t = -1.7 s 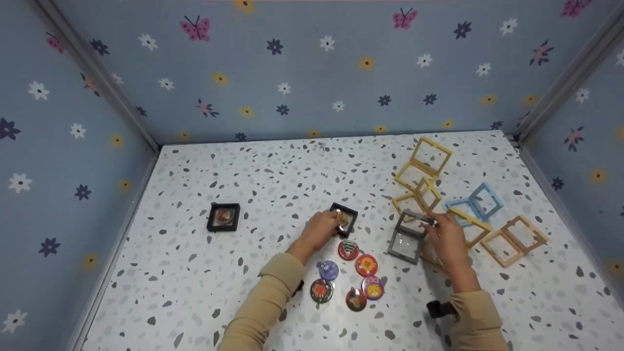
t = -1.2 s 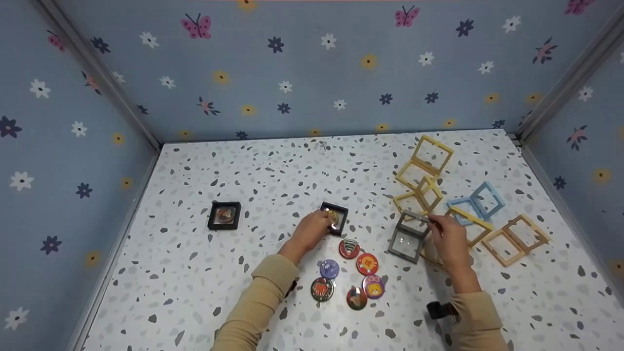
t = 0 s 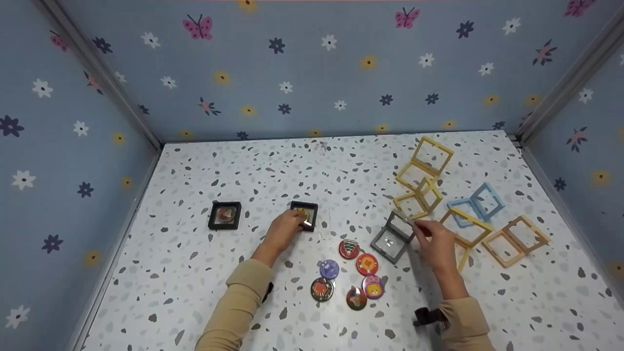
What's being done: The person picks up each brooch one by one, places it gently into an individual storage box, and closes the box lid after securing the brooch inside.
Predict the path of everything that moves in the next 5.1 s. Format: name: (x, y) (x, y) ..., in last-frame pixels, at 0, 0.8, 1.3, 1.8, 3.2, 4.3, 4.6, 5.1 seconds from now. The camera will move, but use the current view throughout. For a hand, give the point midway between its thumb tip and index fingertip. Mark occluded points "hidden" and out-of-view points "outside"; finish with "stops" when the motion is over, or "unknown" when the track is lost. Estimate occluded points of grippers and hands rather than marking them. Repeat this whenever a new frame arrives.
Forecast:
black box with yellow brooch: (303, 215) (281, 212) (270, 213) (264, 214) stops
gray hinged storage box: (393, 238) (384, 238) (381, 238) stops
left hand: (297, 218) (275, 217) (266, 217) (259, 218) (276, 221) (330, 240) (339, 243) (340, 246)
right hand: (406, 220) (397, 221) (394, 222) stops

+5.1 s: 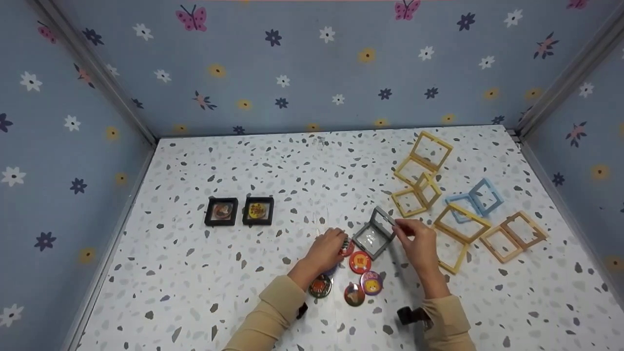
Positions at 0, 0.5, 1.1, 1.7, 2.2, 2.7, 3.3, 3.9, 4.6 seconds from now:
red brooch with striped tree: (345, 246) (345, 246) (348, 244) (364, 241) (371, 240) stops
left hand: (338, 242) (338, 244) (340, 241) (358, 237) (366, 235) (367, 235) (366, 233) (351, 235) (349, 235)

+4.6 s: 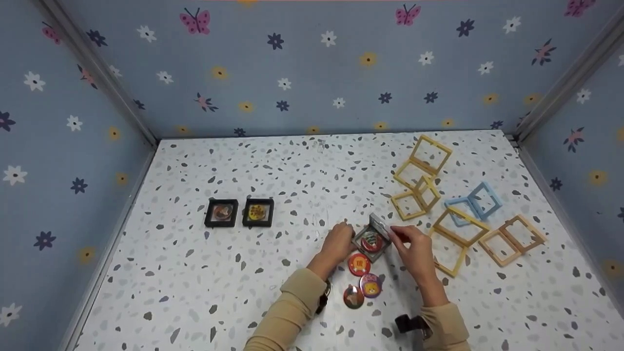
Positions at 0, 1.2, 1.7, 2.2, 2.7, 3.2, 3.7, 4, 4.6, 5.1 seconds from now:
right hand: (382, 226) (364, 241) (361, 246) (357, 249) (357, 252) (359, 251) (387, 240) (410, 232) (460, 223) (472, 225)

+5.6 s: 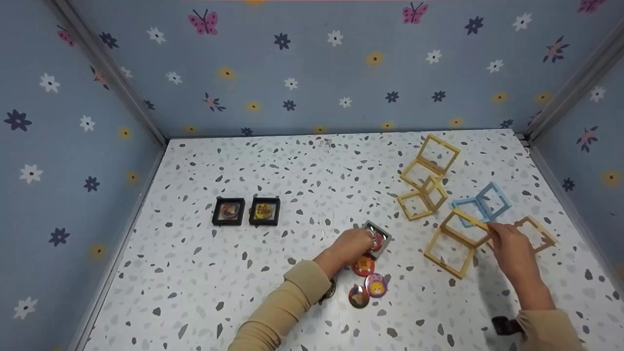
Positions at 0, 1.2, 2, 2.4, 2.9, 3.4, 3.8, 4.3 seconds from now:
gray hinged storage box: (374, 238) (351, 227) (331, 219) (322, 214) (311, 211) (304, 210) stops
red brooch with striped tree: (374, 239) (351, 228) (332, 219) (323, 214) (312, 211) (305, 210) stops
large yellow hinged storage box: (457, 240) (435, 244) (415, 241) (408, 241) (400, 241) (396, 242) stops
left hand: (361, 244) (342, 231) (324, 220) (313, 218) (304, 212) (297, 213) (294, 213) (299, 211)
right hand: (481, 224) (457, 230) (435, 228) (427, 227) (418, 228) (414, 229) stops

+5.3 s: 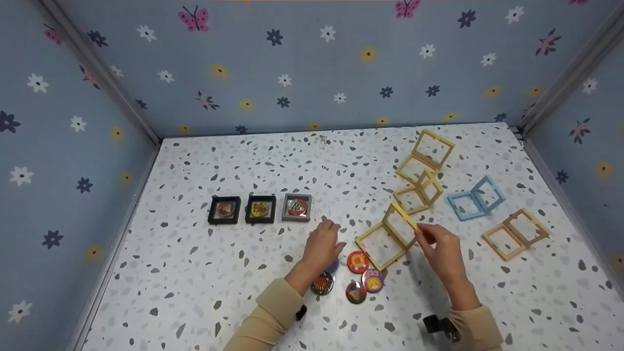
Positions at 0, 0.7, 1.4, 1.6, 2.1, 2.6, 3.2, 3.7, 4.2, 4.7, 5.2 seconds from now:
orange-red brooch with yellow figure: (358, 261) (358, 261) (360, 260) (361, 259) (363, 256) (377, 250) (383, 245) stops
left hand: (335, 230) (353, 250) (354, 255) (355, 257) (357, 257) (371, 250) (377, 246) (376, 240) (368, 235) (353, 241) (355, 240)
right hand: (408, 224) (408, 224) (408, 225) (408, 225) (408, 225) (408, 225) (408, 226) (407, 226) (406, 227) (401, 231) (387, 241)

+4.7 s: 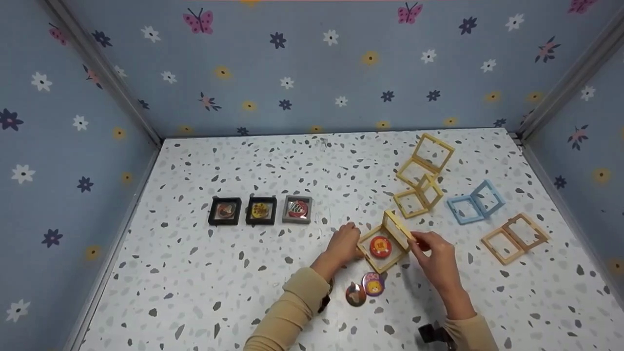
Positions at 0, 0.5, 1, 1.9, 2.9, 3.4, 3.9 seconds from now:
right hand: (401, 233) (388, 243) (376, 254) (369, 262) (370, 262) (392, 241) (421, 201)

